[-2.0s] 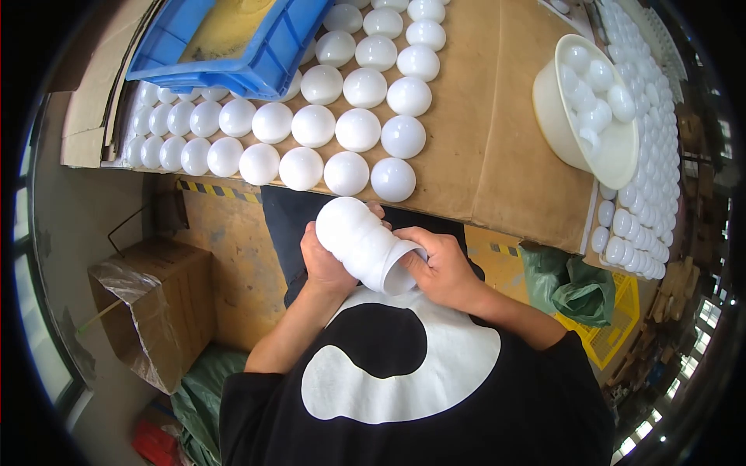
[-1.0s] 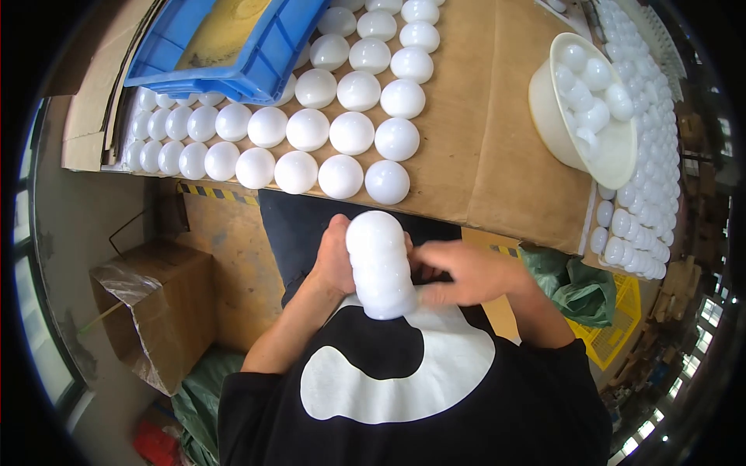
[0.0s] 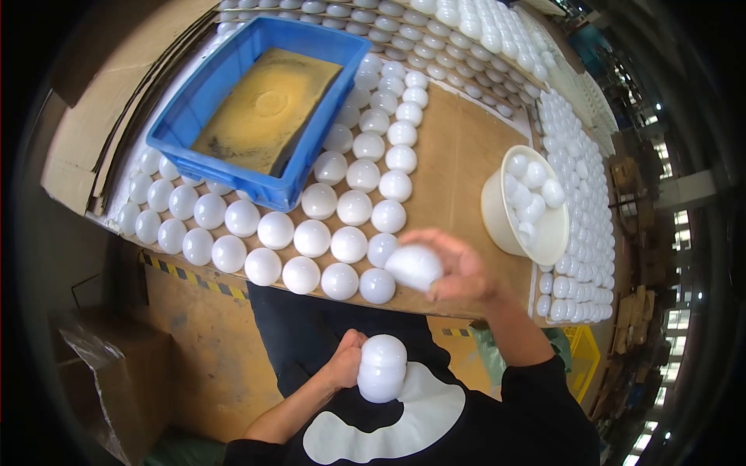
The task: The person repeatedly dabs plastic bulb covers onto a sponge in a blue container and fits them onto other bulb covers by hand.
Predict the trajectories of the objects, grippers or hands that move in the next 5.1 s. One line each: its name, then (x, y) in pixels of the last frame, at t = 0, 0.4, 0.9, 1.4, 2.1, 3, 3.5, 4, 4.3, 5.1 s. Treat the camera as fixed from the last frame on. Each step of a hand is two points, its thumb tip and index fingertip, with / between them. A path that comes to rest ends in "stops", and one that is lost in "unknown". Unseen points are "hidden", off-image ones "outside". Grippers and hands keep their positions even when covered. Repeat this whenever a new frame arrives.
white plastic bulb cover: (414, 267) (283, 76) (273, 102) (337, 76) (410, 288) stops
white plastic bulb cover: (384, 354) (378, 342) (364, 346) (390, 366) (380, 349) (285, 86) (264, 101) (271, 77) (405, 158) (415, 253)
white plastic bulb cover: (381, 375) (372, 365) (357, 368) (382, 388) (376, 373) (368, 363) (357, 358) (363, 367) (374, 371) (375, 360)
white plastic bulb cover: (380, 389) (365, 379) (349, 381) (377, 400) (375, 386) (359, 381) (347, 376) (355, 385) (370, 388) (371, 381)
left hand: (373, 355)/(377, 363) (361, 343)/(359, 352) (344, 351)/(351, 357) (371, 373)/(381, 375) (365, 354)/(367, 357) (360, 358)/(371, 356) (339, 354)/(358, 351) (347, 365)/(367, 359) (365, 364)/(377, 359) (356, 354)/(363, 354)
right hand: (428, 293)/(401, 239) (265, 94)/(269, 59) (263, 116)/(265, 92) (334, 89)/(347, 60) (415, 314)/(419, 276) (280, 113)/(285, 73) (262, 113)/(257, 86) (270, 89)/(277, 60) (407, 183)/(409, 142) (397, 373)/(364, 337)

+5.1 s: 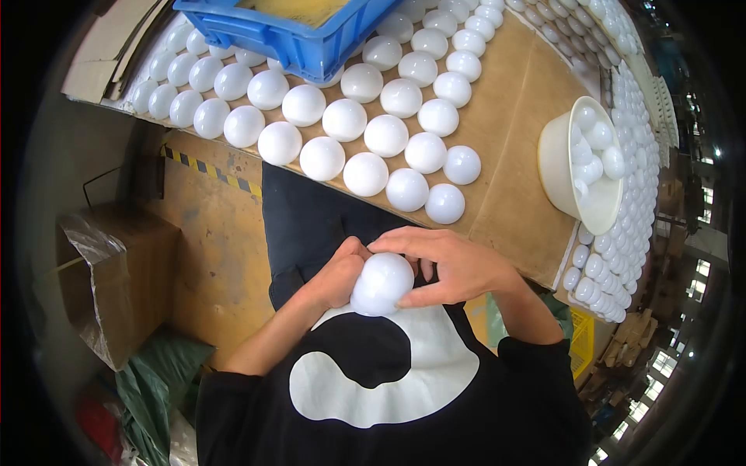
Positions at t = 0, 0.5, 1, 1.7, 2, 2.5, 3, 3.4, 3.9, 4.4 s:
white plastic bulb cover: (386, 278) (417, 125) outside outside (485, 66) (472, 133) stops
white plastic bulb cover: (374, 303) (369, 285) (358, 273) (353, 285) (370, 290) (374, 279) (375, 237) (386, 69) outside outside
white plastic bulb cover: hidden (358, 305) (344, 292) (340, 306) (362, 311) (373, 302) (362, 259) (338, 263) (323, 262) (333, 271)
left hand: (365, 267)/(373, 269) (366, 273)/(387, 279) (347, 263)/(369, 265) (334, 281)/(370, 280) (362, 287)/(390, 290) (382, 275)/(398, 280) (363, 200)/(379, 213) (333, 227)/(359, 254) (320, 243)/(344, 255) (329, 253)/(355, 265)
right hand: (409, 299)/(380, 242) (429, 137)/(395, 60) outside outside (484, 78)/(497, 45) (472, 143)/(487, 117) (382, 260)/(368, 213) (381, 59)/(359, 22) outside outside

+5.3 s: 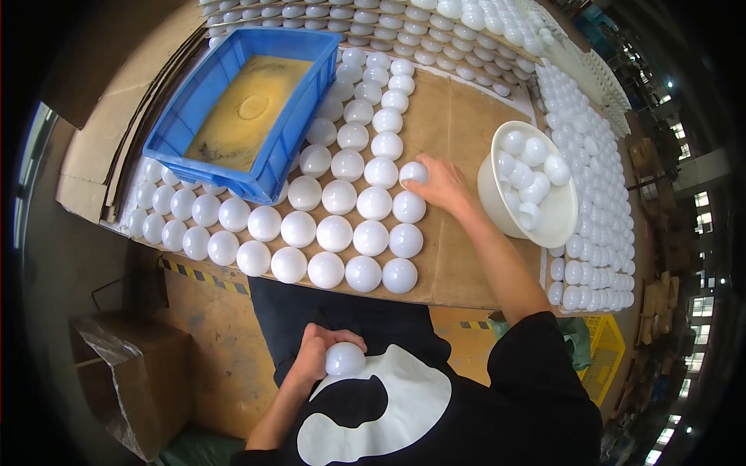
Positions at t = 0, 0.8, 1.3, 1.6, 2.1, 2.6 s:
white plastic bulb cover: (345, 360) (339, 366) (234, 91) (241, 106) (244, 107) (382, 83)
left hand: (333, 343)/(357, 352) (328, 345)/(354, 332) (304, 338)/(319, 333) (299, 334)/(313, 329) (307, 335)/(324, 331) (322, 344)/(342, 341)
right hand: (410, 182)/(421, 162) (345, 374)/(322, 356) (231, 100)/(238, 76) (242, 113)/(240, 94) (244, 116)/(246, 92) (377, 96)/(391, 70)

